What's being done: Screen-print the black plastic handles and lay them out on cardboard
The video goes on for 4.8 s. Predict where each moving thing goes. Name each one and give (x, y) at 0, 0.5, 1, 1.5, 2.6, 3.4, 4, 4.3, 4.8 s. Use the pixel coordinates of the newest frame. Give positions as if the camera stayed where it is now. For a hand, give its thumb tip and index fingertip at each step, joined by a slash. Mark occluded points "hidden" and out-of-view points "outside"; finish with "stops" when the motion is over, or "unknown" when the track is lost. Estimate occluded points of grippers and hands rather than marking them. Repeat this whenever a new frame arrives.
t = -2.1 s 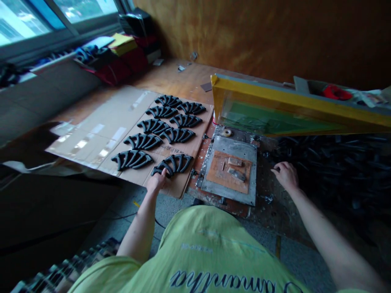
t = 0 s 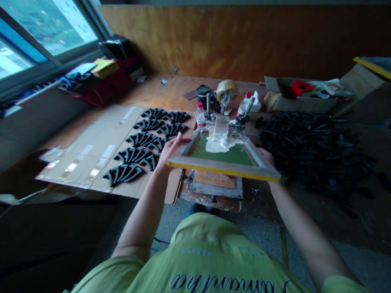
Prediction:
yellow-edged screen-printing frame: (221, 153) (215, 167) (215, 166) (216, 167) (230, 114) (230, 114) (216, 167) stops
ink-covered squeegee: (221, 129) (216, 149) (218, 162) (216, 146) hidden hidden (219, 144) (215, 151) (215, 166)
black plastic handle: hidden hidden hidden hidden (178, 164) (172, 174) (167, 181) stops
black plastic handle: hidden hidden hidden hidden (259, 167) (216, 166) hidden hidden hidden
left hand: (182, 135)/(191, 141) (193, 165)/(191, 159) (194, 165)/(194, 161) (193, 163)/(191, 157) (185, 168)/(186, 175) (179, 125)/(186, 127) (191, 163)/(191, 158) (194, 168)/(192, 161) (194, 168)/(192, 162)
right hand: (250, 150)/(248, 149) (216, 154)/(216, 150) (222, 167)/(219, 169) (217, 149)/(215, 137) (255, 169)/(255, 167) (224, 169)/(218, 164) (241, 148)/(241, 141) (217, 159)/(216, 158) (220, 170)/(216, 169)

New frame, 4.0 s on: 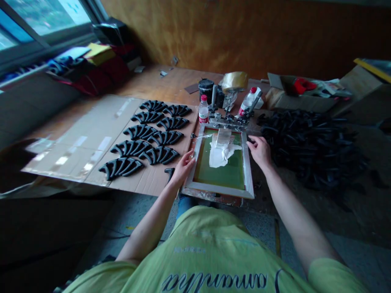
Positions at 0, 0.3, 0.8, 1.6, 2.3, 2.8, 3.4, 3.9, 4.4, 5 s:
yellow-edged screen-printing frame: (221, 161) (219, 161) (219, 161) (240, 126) (248, 101) (248, 101) (248, 101) (234, 136) (220, 159) (219, 160)
ink-covered squeegee: (224, 138) (220, 145) (222, 159) (230, 112) (230, 112) (230, 112) (230, 112) (230, 112) (223, 139) (220, 156)
black plastic handle: hidden hidden hidden (223, 161) (189, 162) (157, 173) stops
black plastic handle: hidden hidden hidden hidden hidden (265, 145) (224, 160) (222, 160) hidden hidden
left hand: (196, 157)/(194, 152) (197, 162)/(194, 156) (197, 162)/(194, 157) (185, 112)/(197, 116) (195, 159)/(197, 166) (161, 172)/(161, 180) (184, 130)/(189, 135) (186, 118)/(199, 125) (198, 162)/(193, 152) (197, 161)/(194, 155)
right hand: (246, 143)/(246, 137) (221, 154)/(220, 153) (224, 164)/(219, 164) (244, 147)/(245, 147) (230, 157)/(229, 158) (259, 147)/(257, 149) (225, 158)/(231, 159) (219, 169)/(217, 162) (223, 146)/(223, 136) (223, 162)/(219, 162)

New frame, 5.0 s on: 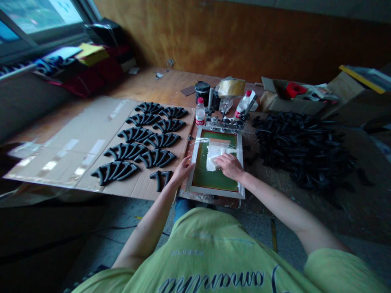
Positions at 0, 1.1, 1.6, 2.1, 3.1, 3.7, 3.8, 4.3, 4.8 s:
yellow-edged screen-printing frame: (217, 163) (246, 107) (246, 107) (246, 107) (221, 162) (217, 163) (217, 163) (218, 164) (234, 132)
ink-covered squeegee: (219, 160) hidden hidden hidden (222, 135) (220, 164) (221, 163) (217, 148) (225, 113)
black plastic handle: hidden (217, 160) (156, 174) (151, 177) stops
black plastic handle: hidden hidden (248, 153) (254, 161) hidden hidden hidden hidden (219, 164)
left hand: (195, 164)/(192, 157) (193, 126)/(201, 132) (161, 166)/(167, 174) (157, 177)/(153, 185) (188, 151)/(194, 153) (194, 166)/(192, 161) (194, 166)/(192, 161) (195, 166)/(192, 160) (184, 116)/(196, 120)
right hand: (221, 165)/(217, 165) (224, 161)/(225, 162) (247, 157)/(244, 160) (253, 163)/(253, 161) (249, 148)/(247, 147) (221, 167)/(218, 170) (222, 168)/(220, 170) (215, 157)/(213, 150) unknown

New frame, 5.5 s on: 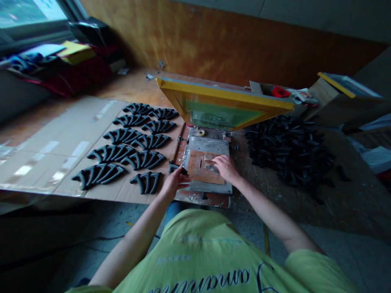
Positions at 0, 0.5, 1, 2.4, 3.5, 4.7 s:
yellow-edged screen-printing frame: (219, 107) (219, 107) (219, 107) (208, 156) (207, 163) (226, 105)
ink-covered squeegee: (210, 113) (210, 113) (210, 113) (210, 113) (205, 165) hidden
black plastic handle: (177, 168) (119, 192) (130, 183) stops
black plastic handle: hidden (256, 160) (250, 161) hidden hidden (195, 167)
left hand: (183, 167)/(187, 174) (134, 190)/(135, 198) (136, 183)/(134, 190) (172, 144)/(181, 149) (182, 167)/(180, 160) (204, 170)/(206, 173)
right hand: (216, 166)/(212, 164) (256, 160)/(255, 159) (250, 166)/(251, 156) unknown

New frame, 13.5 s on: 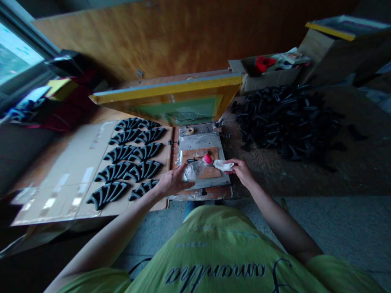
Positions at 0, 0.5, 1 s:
left hand: (192, 183)/(188, 168) (194, 183)/(194, 170) (194, 179)/(196, 168)

